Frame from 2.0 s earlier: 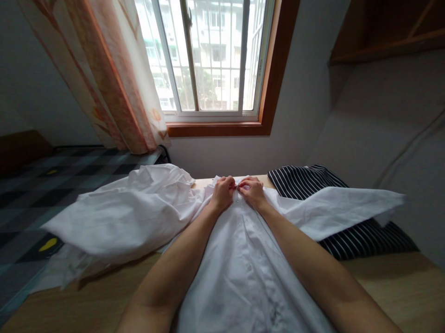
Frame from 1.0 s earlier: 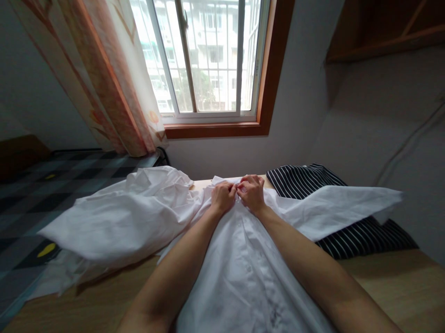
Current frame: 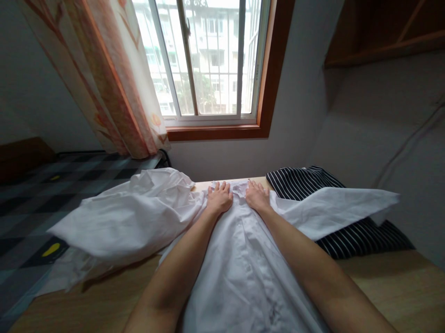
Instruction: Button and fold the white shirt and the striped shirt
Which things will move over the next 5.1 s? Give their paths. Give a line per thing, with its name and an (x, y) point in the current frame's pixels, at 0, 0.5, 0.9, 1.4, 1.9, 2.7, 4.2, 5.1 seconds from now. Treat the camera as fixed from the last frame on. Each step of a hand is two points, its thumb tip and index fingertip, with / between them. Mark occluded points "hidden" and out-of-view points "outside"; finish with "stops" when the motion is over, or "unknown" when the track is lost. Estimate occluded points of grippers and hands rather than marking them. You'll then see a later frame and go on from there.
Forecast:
white button-up shirt: (245, 256) (248, 270) (252, 284) (254, 293) (244, 269) (248, 262) (252, 273) (254, 275)
left hand: (231, 193)/(231, 185) (241, 240)/(236, 219) (228, 250)/(231, 255) (213, 265)/(214, 273) (215, 196)/(223, 180) (224, 195)/(226, 183) (240, 208)/(241, 210) (240, 208)/(241, 210)
right hand: (247, 190)/(246, 182) (256, 209)/(255, 193) (260, 242)/(253, 223) (266, 215)/(273, 219) (246, 185)/(245, 188) (251, 187)/(252, 173) (249, 202)/(248, 205) (247, 205)/(245, 204)

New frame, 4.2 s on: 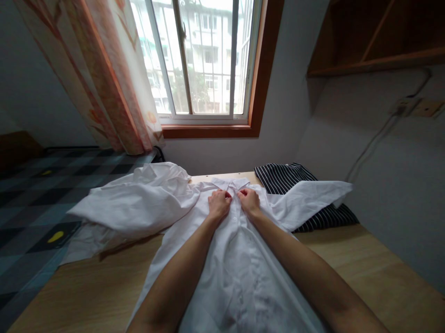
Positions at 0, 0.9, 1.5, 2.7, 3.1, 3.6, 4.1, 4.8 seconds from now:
left hand: (230, 197)/(231, 199) (230, 197)/(231, 198) (233, 197)/(233, 200) (235, 200)/(234, 195) (236, 196)/(234, 194) (240, 195)/(234, 194) (234, 198)/(233, 193) (233, 198)/(234, 196)
right hand: (238, 192)/(237, 195) (237, 194)/(235, 194) (238, 192)/(235, 196) (236, 200)/(235, 201) (236, 197)/(235, 196) (236, 197)/(234, 197) (234, 201)/(233, 194) (239, 197)/(236, 195)

